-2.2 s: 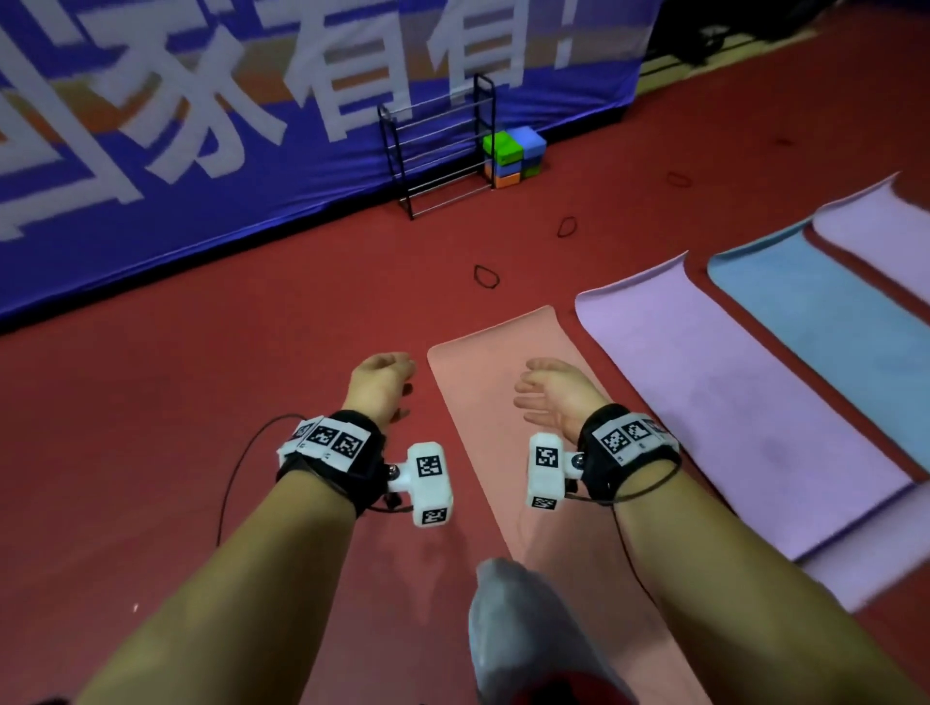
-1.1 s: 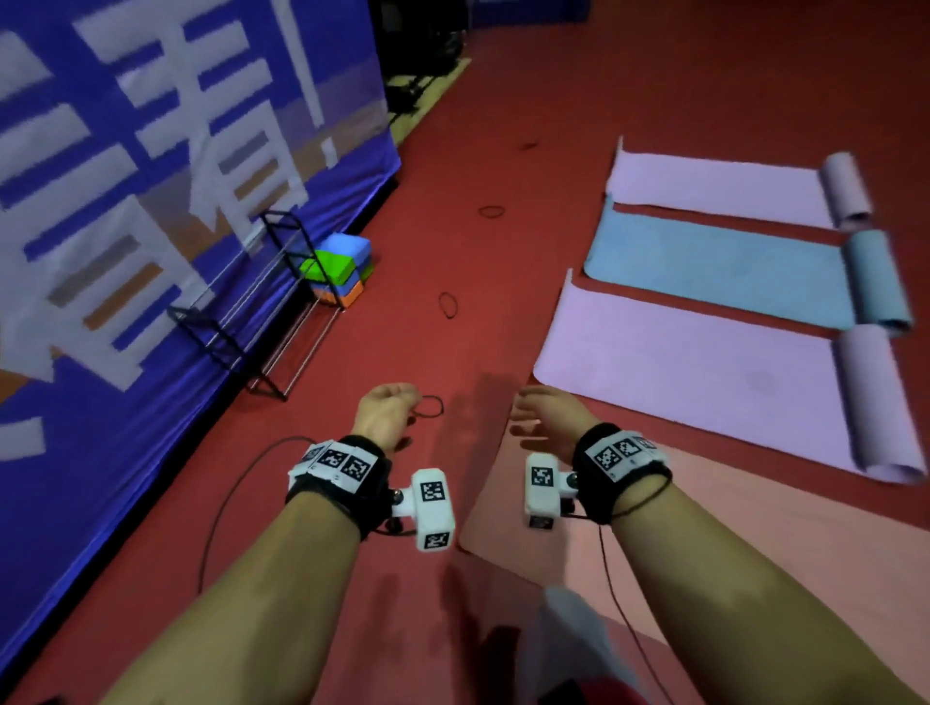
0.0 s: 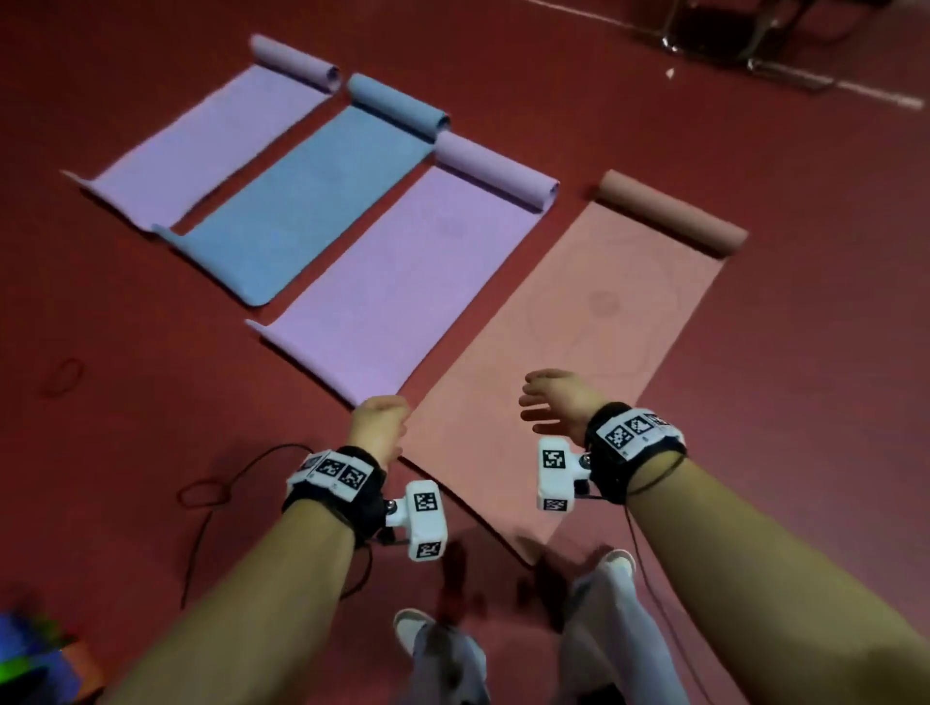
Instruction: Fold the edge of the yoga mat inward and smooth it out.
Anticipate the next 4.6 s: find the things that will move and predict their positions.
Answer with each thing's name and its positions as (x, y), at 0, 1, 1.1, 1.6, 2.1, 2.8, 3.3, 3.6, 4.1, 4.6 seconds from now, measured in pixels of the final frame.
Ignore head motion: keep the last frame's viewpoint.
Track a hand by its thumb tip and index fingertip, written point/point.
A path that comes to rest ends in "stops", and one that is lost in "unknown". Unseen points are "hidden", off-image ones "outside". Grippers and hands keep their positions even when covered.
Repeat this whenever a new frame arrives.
salmon pink yoga mat: (567, 342) (567, 342) (567, 342) (567, 342) (492, 460) stops
left hand: (408, 410)/(412, 399) (471, 509)/(472, 503) (472, 518)/(474, 511) (471, 526)/(474, 512) (477, 520)/(480, 518) (477, 519)/(481, 514) (478, 517)/(483, 509) (475, 517)/(481, 506) (484, 513)/(488, 505) (481, 513)/(485, 508)
right hand: (525, 390)/(522, 381) (522, 528)/(519, 521) (515, 533)/(514, 526) (504, 542)/(500, 541) (505, 545)/(498, 549) (518, 551)/(512, 557) (533, 537)/(528, 542) (527, 529)/(517, 535) (524, 529)/(561, 549) (531, 536)/(539, 531)

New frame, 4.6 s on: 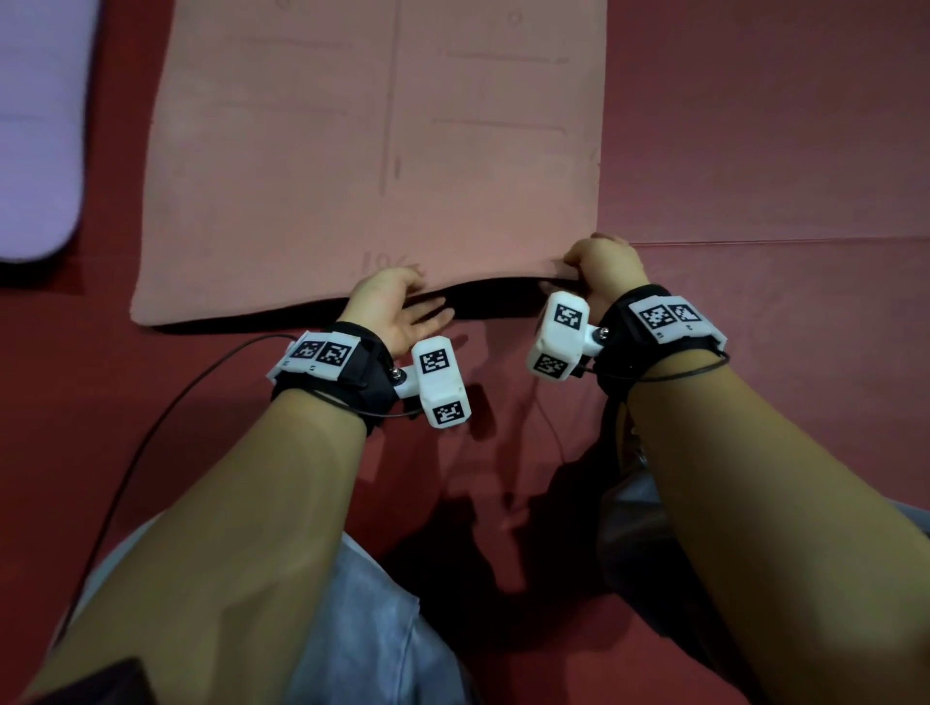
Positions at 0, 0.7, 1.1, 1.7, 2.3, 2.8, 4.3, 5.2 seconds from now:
salmon pink yoga mat: (378, 148) (366, 167) (360, 180) (320, 201) (322, 204) (333, 204) (463, 246) (485, 194)
left hand: (425, 288)/(427, 272) (396, 315)/(382, 315) (403, 347)/(389, 330) (354, 317)/(336, 323) (303, 335)/(237, 307) (300, 342)/(204, 308) (389, 355)/(361, 363) (455, 311)/(433, 287)
right hand: (565, 265)/(573, 246) (558, 299)/(551, 285) (560, 331)/(563, 320) (417, 344)/(421, 311) (427, 354)/(424, 337) (366, 338)/(373, 330) (521, 372)/(507, 350) (561, 264)/(587, 272)

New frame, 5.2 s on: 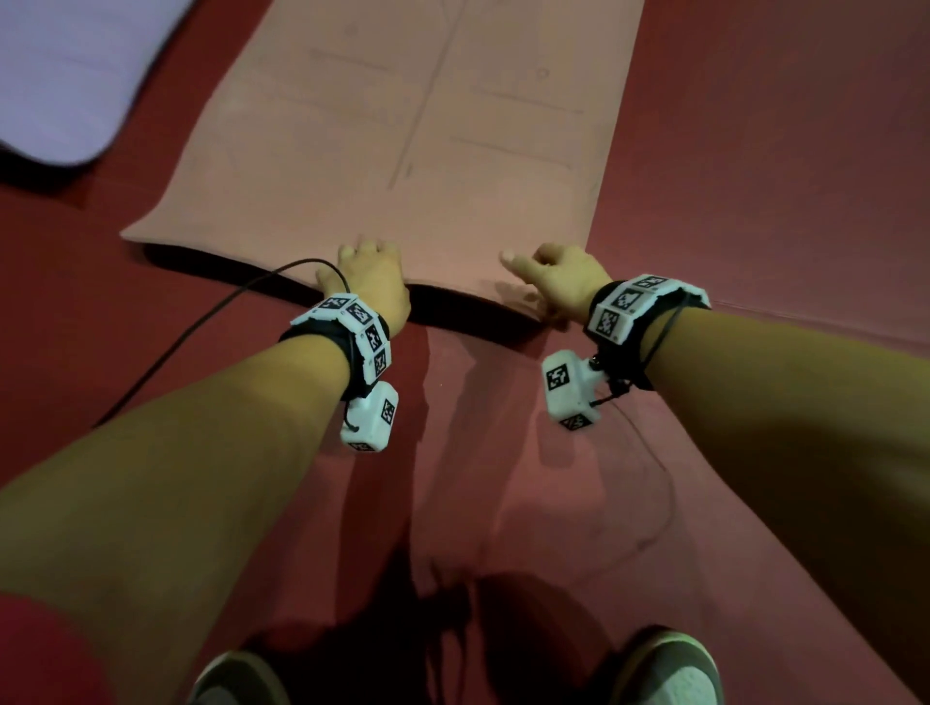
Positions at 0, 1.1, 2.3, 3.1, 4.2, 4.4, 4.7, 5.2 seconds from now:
salmon pink yoga mat: (414, 142) (431, 68) (423, 115) (421, 118) (424, 151) (445, 133) (467, 91) (411, 99)
left hand: (400, 289)/(385, 262) (369, 208)/(364, 195) (420, 238)/(424, 218) (479, 280)/(453, 257) (463, 267)/(442, 263) (452, 280)/(430, 263) (342, 266)/(342, 244) (276, 260)/(293, 235)
right hand: (500, 254)/(532, 278) (531, 182)/(532, 170) (514, 265)/(494, 213) (508, 255)/(491, 252) (520, 264)/(506, 262) (521, 275)/(515, 271) (499, 273)/(510, 264) (430, 274)/(439, 260)

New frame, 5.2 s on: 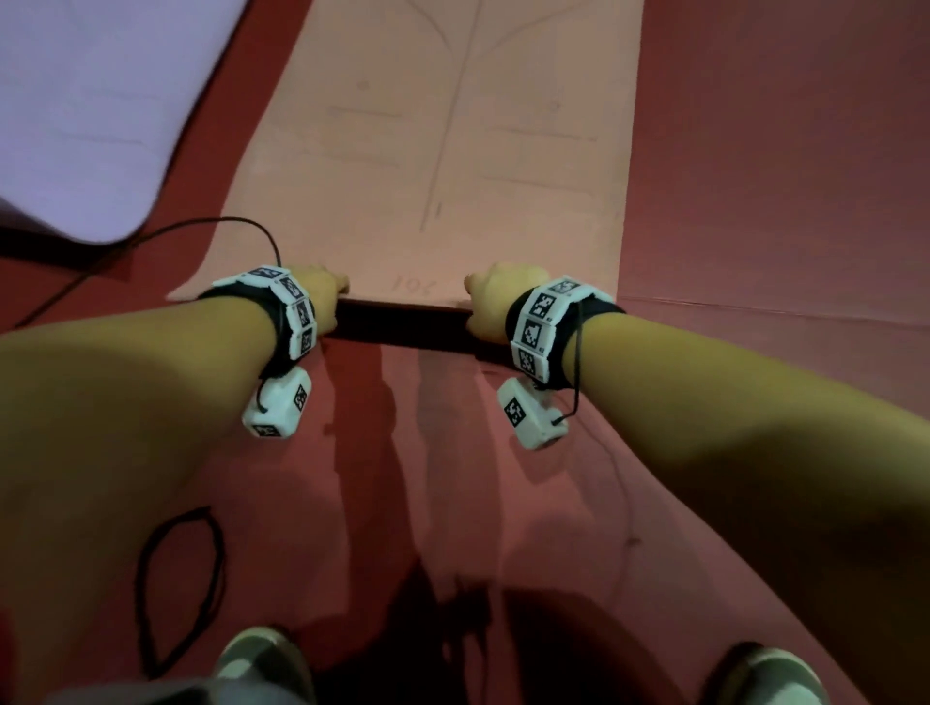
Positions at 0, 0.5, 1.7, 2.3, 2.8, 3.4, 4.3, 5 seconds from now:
salmon pink yoga mat: (448, 153) (395, 134) (418, 133) (428, 161) (427, 153) (433, 175) (434, 196) (427, 220)
left hand: (327, 316)/(338, 289) (252, 326)/(268, 301) (246, 206)/(248, 156) (290, 266)/(303, 206) (266, 267)/(278, 247) (303, 324)/(285, 306) (397, 352)/(380, 335) (390, 366)/(385, 342)
right hand: (478, 315)/(484, 300) (390, 307)/(385, 290) (429, 219)/(376, 167) (429, 264)/(386, 218) (415, 268)/(373, 231) (468, 369)/(474, 339) (463, 367)/(467, 346) (449, 354)/(461, 352)

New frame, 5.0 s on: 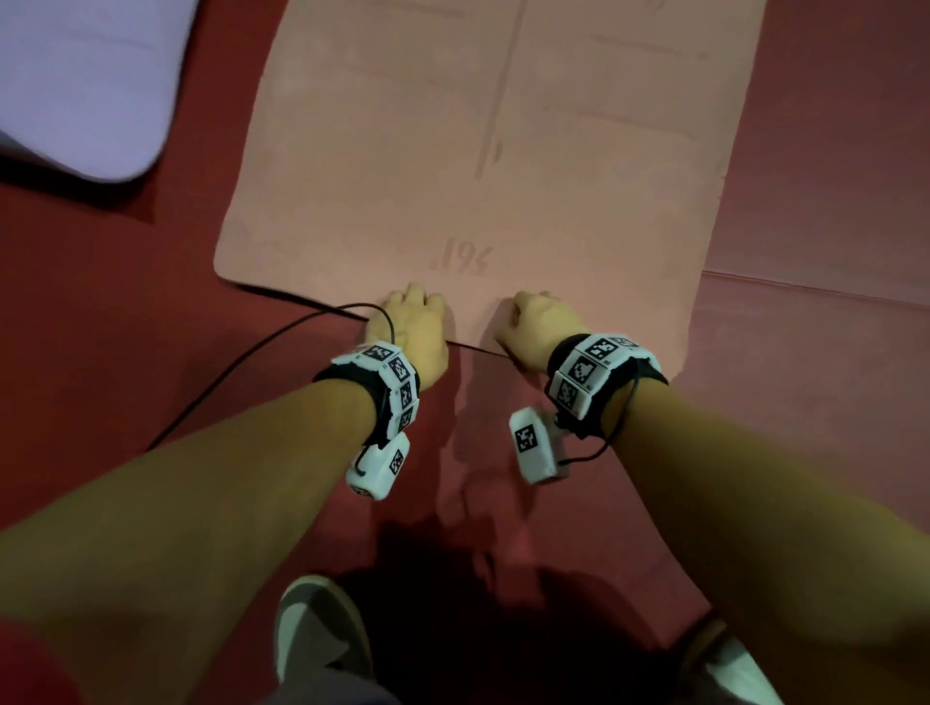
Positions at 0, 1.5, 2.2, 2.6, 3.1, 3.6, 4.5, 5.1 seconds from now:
salmon pink yoga mat: (491, 172) outside stops

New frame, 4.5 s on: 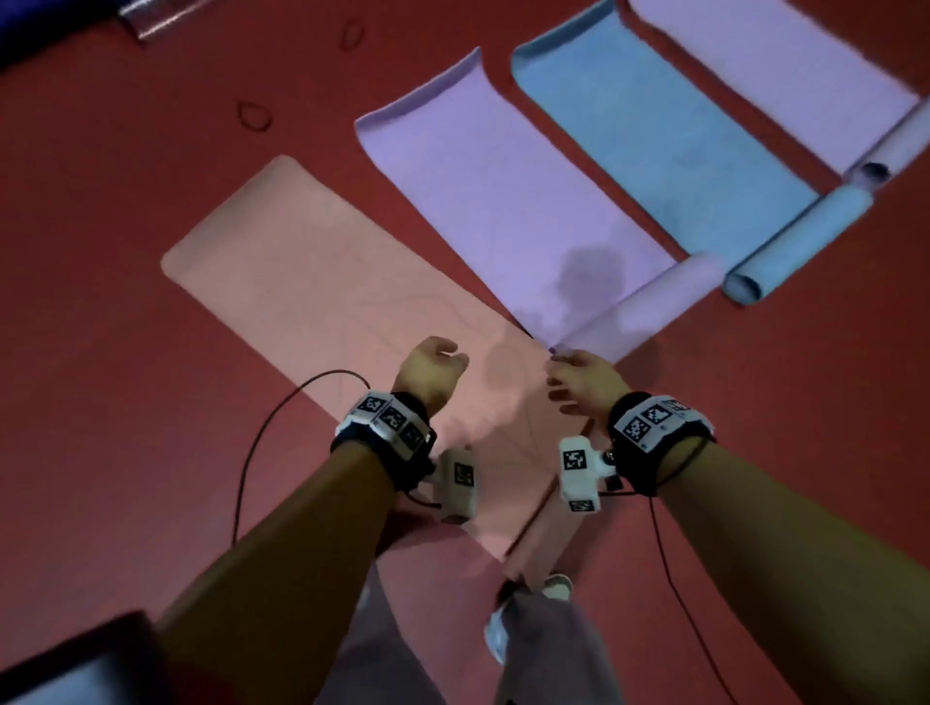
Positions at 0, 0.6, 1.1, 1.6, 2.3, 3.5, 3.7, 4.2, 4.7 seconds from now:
salmon pink yoga mat: (385, 327) (385, 327) (385, 327) (516, 442) (485, 474) (539, 530) (539, 540) (531, 547) (537, 552)
left hand: (463, 354)/(457, 349) (534, 439)/(524, 435) (592, 469)/(569, 465) (589, 512)/(554, 475) (525, 549)/(500, 523) (578, 589)/(558, 568) (578, 578)/(570, 577) (606, 588)/(595, 578) (603, 589)/(600, 577)
right hand: (545, 363)/(545, 360) (600, 409)/(600, 405) (628, 422)/(624, 413) (611, 424)/(628, 404) (585, 468)/(597, 454) (634, 516)/(632, 508) (635, 503)/(637, 505) (643, 523)/(641, 520) (643, 534)/(645, 524)

